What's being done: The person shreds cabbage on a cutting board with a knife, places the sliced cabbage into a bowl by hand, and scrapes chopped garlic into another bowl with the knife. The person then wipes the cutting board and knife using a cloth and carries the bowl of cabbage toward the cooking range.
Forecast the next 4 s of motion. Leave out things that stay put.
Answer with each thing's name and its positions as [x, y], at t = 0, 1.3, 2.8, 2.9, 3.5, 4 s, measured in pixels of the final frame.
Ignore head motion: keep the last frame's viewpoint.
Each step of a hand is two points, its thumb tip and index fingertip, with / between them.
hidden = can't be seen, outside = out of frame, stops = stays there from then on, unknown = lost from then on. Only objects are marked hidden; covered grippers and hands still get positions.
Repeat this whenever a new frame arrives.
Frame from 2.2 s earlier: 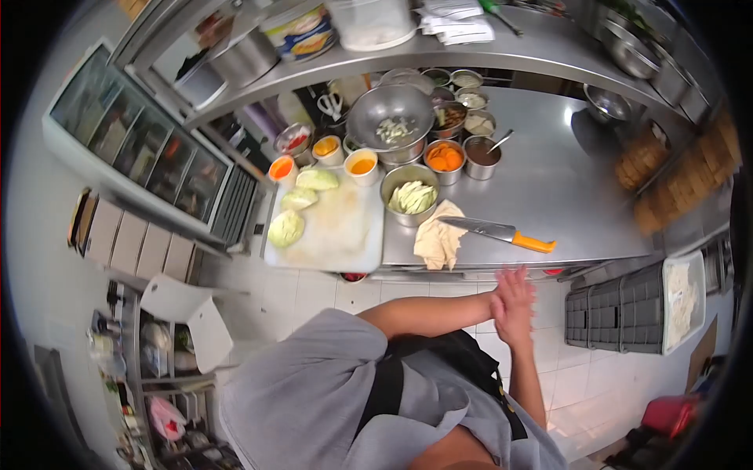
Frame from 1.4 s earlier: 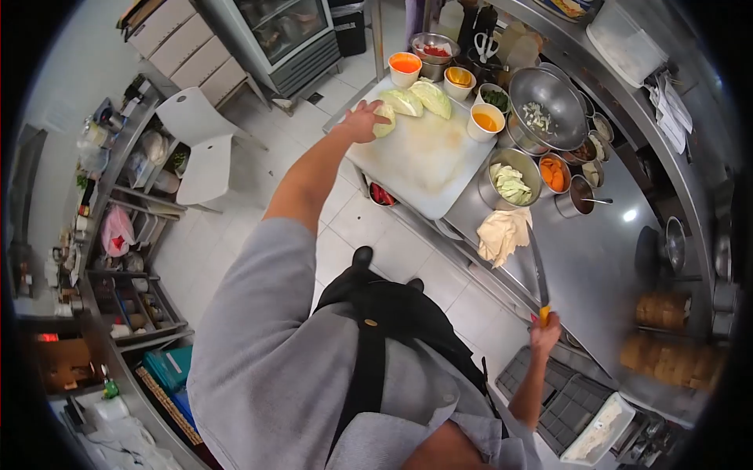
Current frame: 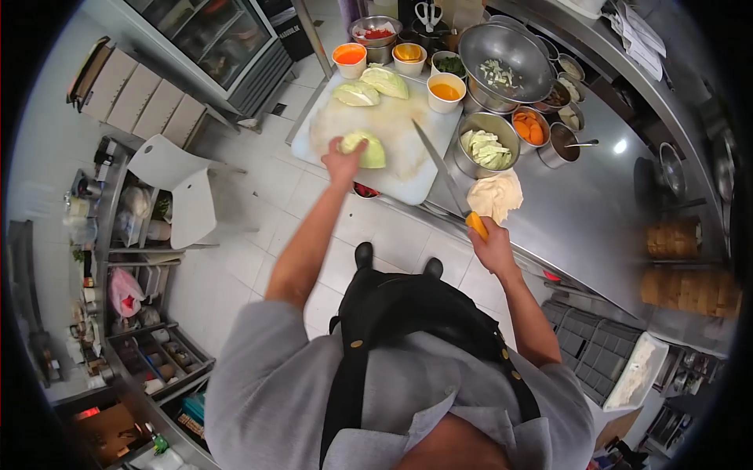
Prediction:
orange-handled chef's knife: [456, 194] [323, 202] [452, 186] [497, 195] [464, 216] [481, 230]
beige cloth: [495, 196] [279, 251] [445, 239] [472, 240] [557, 208] [557, 208]
left hand: [362, 145]/[337, 139] [293, 264]/[287, 249] [409, 229]/[412, 212] [383, 189]/[382, 179] [365, 154]/[352, 139] [364, 152]/[367, 138]
right hand: [471, 231]/[478, 220] [364, 234]/[361, 214] [463, 252]/[464, 232] [502, 253]/[503, 234] [480, 243]/[481, 234] [494, 263]/[495, 252]

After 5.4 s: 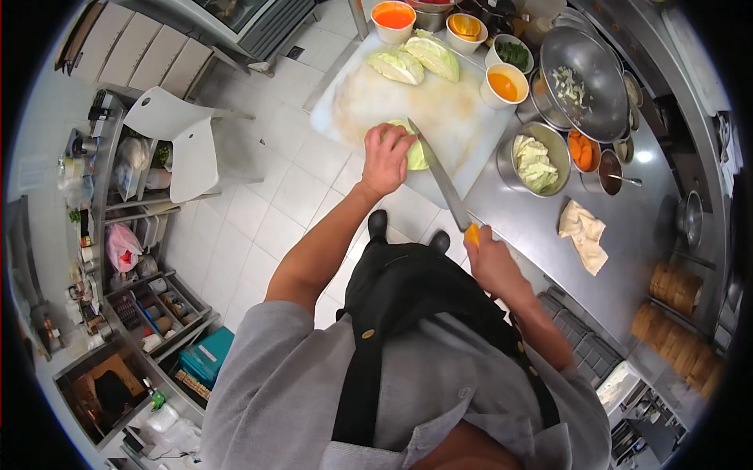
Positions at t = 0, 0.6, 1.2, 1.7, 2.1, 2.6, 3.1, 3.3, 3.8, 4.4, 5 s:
orange-handled chef's knife: [451, 196] [447, 189] [433, 175] [419, 160] [436, 187] [425, 176] [423, 175] [411, 153] [421, 183] [422, 186] [418, 179]
left hand: [398, 153]/[414, 135] [400, 154]/[409, 132] [400, 154]/[407, 133] [395, 152]/[403, 133] [396, 152]/[400, 132] [398, 153]/[402, 134] [395, 148]/[396, 133] [393, 144]/[393, 131] [394, 148]/[394, 132] stops
right hand: [465, 242]/[480, 233] [454, 232]/[468, 226] [441, 213]/[457, 207] [425, 198]/[439, 191] [442, 232]/[458, 226] [434, 223]/[452, 215] [432, 214]/[448, 205] [418, 185]/[432, 178] [429, 230]/[447, 223] [429, 223]/[447, 213] [426, 225]/[443, 220]

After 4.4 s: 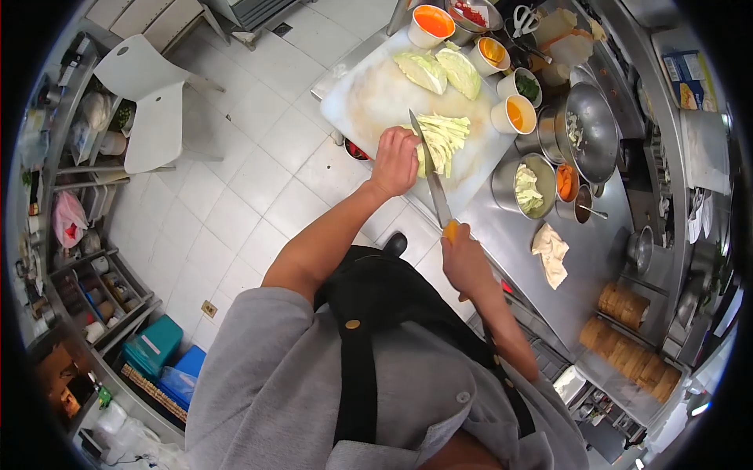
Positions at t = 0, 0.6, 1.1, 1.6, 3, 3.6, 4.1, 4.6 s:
orange-handled chef's knife: [439, 196] [439, 189] [432, 185] [425, 180] [433, 185] [433, 183] [428, 173] [432, 168]
left hand: [414, 152]/[419, 138] [413, 151]/[416, 139] [412, 151]/[414, 139] [414, 149]/[414, 140] [412, 146]/[414, 138] [402, 154]/[404, 138] stops
right hand: [442, 233]/[459, 225] [441, 235]/[456, 232] [435, 231]/[451, 226] [428, 219]/[442, 214] [443, 231]/[456, 225] [445, 233]/[462, 228] [437, 213]/[451, 205] [440, 211]/[456, 202]

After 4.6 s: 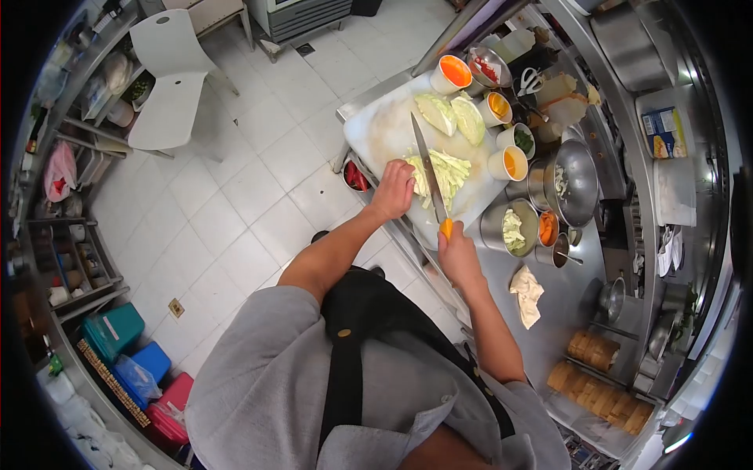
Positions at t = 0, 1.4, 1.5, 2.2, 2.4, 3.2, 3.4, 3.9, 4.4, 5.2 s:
orange-handled chef's knife: [437, 196] [432, 200] [431, 197] [417, 187] [418, 185] [488, 280] [490, 279] [484, 268] stops
left hand: [412, 180]/[413, 167] [407, 181]/[405, 168] [406, 182]/[406, 168] [406, 179]/[405, 167] [407, 178]/[407, 166] [406, 186]/[411, 168] [404, 187]/[410, 166] [407, 191]/[414, 168] [408, 195]/[413, 168] [439, 195]/[431, 167]
right hand: [439, 235]/[453, 229] [439, 236]/[452, 229] [438, 233]/[451, 227] [429, 221]/[435, 215] [425, 216]/[437, 210] [500, 306]/[512, 294] [501, 306]/[514, 295] [526, 243]/[522, 246] [521, 253]/[518, 256] [508, 218]/[516, 223]

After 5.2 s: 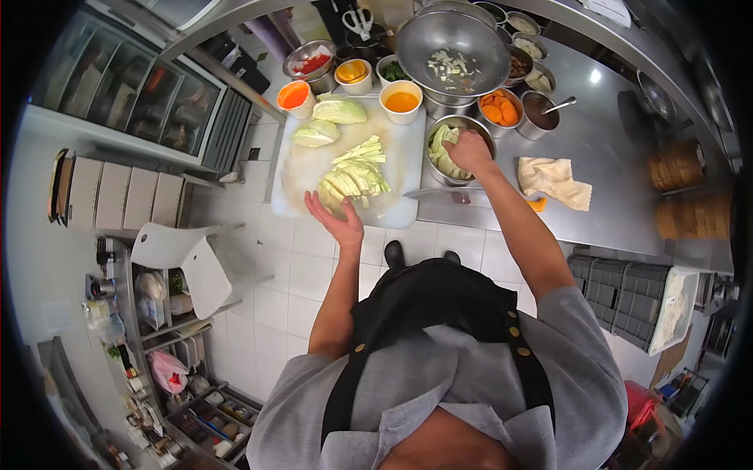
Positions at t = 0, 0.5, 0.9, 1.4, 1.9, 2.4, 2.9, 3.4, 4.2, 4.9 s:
cabbage wedge: [354, 173] [354, 173] [354, 173] [348, 172] [349, 155] [466, 149] [470, 137] [466, 152] [471, 143] [471, 143]
left hand: [348, 200]/[318, 191] [437, 164]/[426, 151] [437, 178]/[422, 164] [359, 176]/[324, 169] [356, 159]/[340, 144] [481, 133]/[468, 122] [468, 149]/[472, 116] [475, 143]/[483, 134] [311, 184]/[296, 173] [354, 228]/[376, 230]
right hand: [444, 143]/[463, 136] [437, 162]/[439, 146] [443, 138]/[447, 116] [373, 193]/[347, 155] [354, 178]/[357, 141] [459, 161]/[475, 135] [465, 153]/[488, 127] [478, 153]/[485, 131] [392, 193]/[377, 178] [354, 183]/[330, 180]

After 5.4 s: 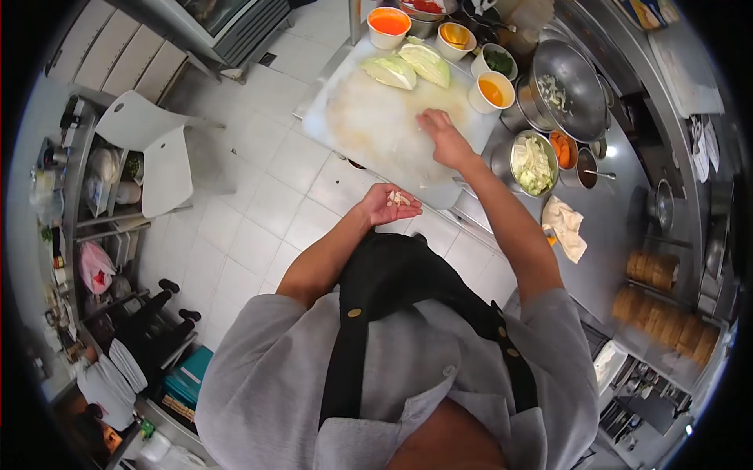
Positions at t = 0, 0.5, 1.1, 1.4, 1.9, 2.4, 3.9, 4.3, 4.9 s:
orange-handled chef's knife: [535, 227] [535, 227] [535, 227] [535, 227] [512, 216] [472, 191] [477, 185] [467, 162] [469, 165]
cabbage wedge: [389, 70] [389, 70] [389, 70] [394, 70] [403, 69] [380, 142] [425, 137] [417, 134] [417, 134]
small chopped vegetable bits: [398, 199] [390, 199] [547, 82] [551, 96] stops
left hand: [400, 188]/[413, 200] [392, 185]/[407, 193] [578, 85]/[571, 95] [603, 89]/[591, 66] [409, 72]/[394, 47] [368, 153]/[386, 129] [427, 128]/[429, 111] [431, 172]/[437, 167] [371, 129]/[370, 124]
right hand: [434, 147]/[416, 124] [394, 162]/[389, 146] [536, 270]/[542, 262] [534, 265]/[545, 254] [528, 242]/[534, 227] [488, 242]/[494, 228] [482, 217]/[488, 217] [479, 198]/[486, 192] [475, 204]/[483, 197]

